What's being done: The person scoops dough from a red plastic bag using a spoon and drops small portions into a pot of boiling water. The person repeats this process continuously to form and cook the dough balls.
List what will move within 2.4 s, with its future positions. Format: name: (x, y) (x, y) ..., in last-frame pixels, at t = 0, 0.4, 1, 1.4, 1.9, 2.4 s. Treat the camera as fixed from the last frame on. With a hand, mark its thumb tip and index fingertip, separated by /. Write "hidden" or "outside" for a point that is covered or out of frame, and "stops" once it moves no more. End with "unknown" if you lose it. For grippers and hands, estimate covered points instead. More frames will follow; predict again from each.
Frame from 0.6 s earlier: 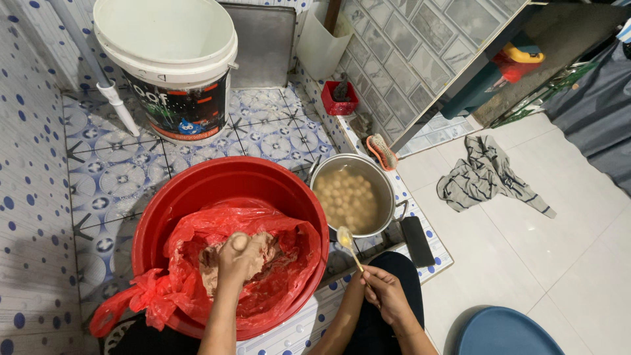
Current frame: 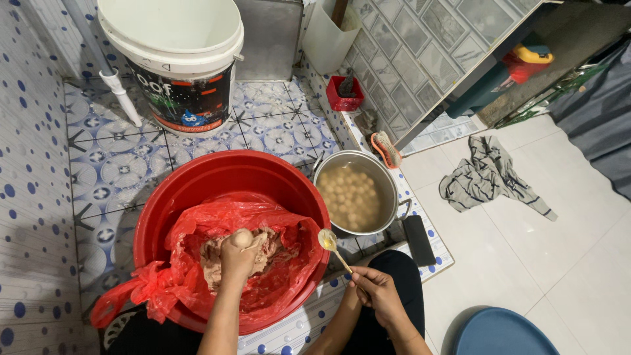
metal spoon: (334, 249) (318, 240) (283, 240) (289, 228) (272, 232) (271, 245)
right hand: (354, 274)/(346, 269) (341, 267)/(335, 259) (311, 264)/(304, 255) (313, 256)/(307, 245) (303, 259)/(293, 244) (291, 264)/(280, 251)

